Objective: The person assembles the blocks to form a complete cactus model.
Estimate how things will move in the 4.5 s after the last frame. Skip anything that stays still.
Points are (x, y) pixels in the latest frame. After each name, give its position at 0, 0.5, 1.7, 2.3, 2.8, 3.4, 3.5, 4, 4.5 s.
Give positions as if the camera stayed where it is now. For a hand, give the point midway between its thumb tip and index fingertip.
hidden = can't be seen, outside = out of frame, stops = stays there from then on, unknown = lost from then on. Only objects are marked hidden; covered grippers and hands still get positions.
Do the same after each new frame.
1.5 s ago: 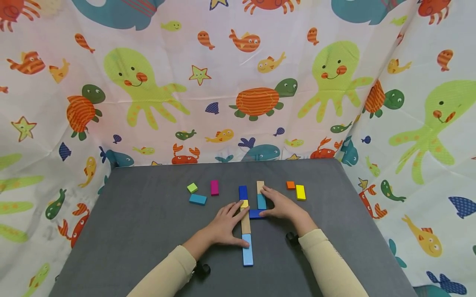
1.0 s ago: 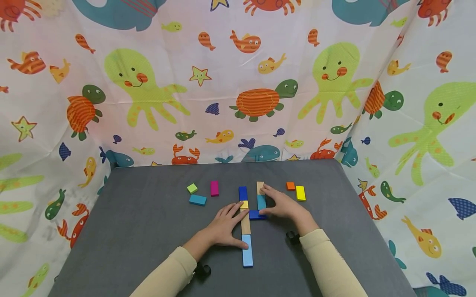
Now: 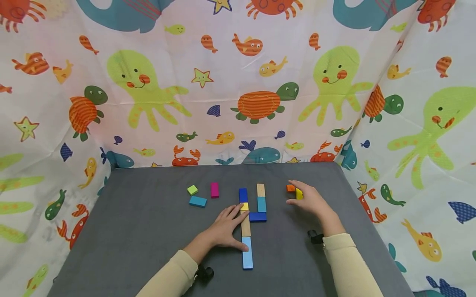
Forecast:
yellow rectangular block: (299, 195) (301, 196) (284, 184) (271, 183) (257, 180) (245, 179) (245, 180) stops
right hand: (289, 190) (299, 194) (286, 184) (271, 182) (258, 179) (246, 178) stops

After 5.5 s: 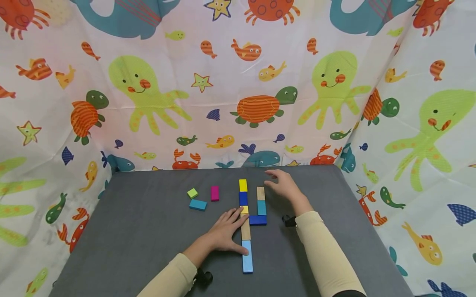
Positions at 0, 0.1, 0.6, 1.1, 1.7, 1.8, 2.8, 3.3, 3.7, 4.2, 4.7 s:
small orange cube: (291, 191) (291, 191) (291, 191) (290, 191) (277, 181) (274, 178) (245, 172) (242, 174) stops
right hand: (267, 177) (270, 177) (286, 184) (289, 190) (276, 180) (273, 178) (246, 172) (243, 173) (243, 175) (246, 173) (250, 173)

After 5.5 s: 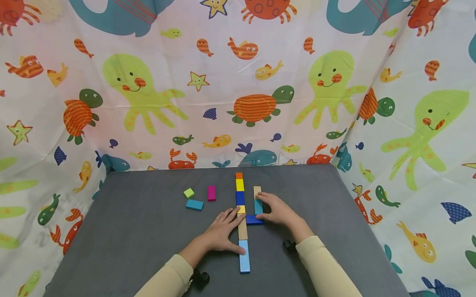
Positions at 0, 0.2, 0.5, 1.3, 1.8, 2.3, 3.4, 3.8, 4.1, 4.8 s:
teal rectangular block: (194, 205) (194, 205) (194, 205) (197, 205) (202, 206) (222, 206) (231, 205) stops

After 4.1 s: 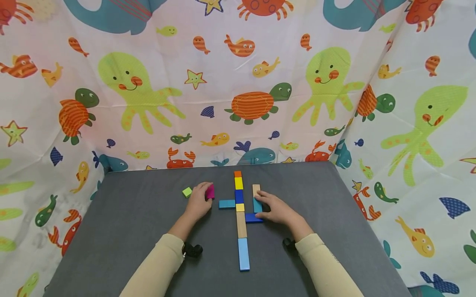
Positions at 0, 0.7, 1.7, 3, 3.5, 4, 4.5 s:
magenta rectangular block: (210, 191) (214, 191) (220, 193) stops
lime green cube: (187, 192) (187, 192) (187, 192) (187, 192) (189, 191) (204, 183) (216, 182)
left hand: (215, 190) (216, 189) (222, 193) (191, 190) (192, 189) (206, 181) (217, 180)

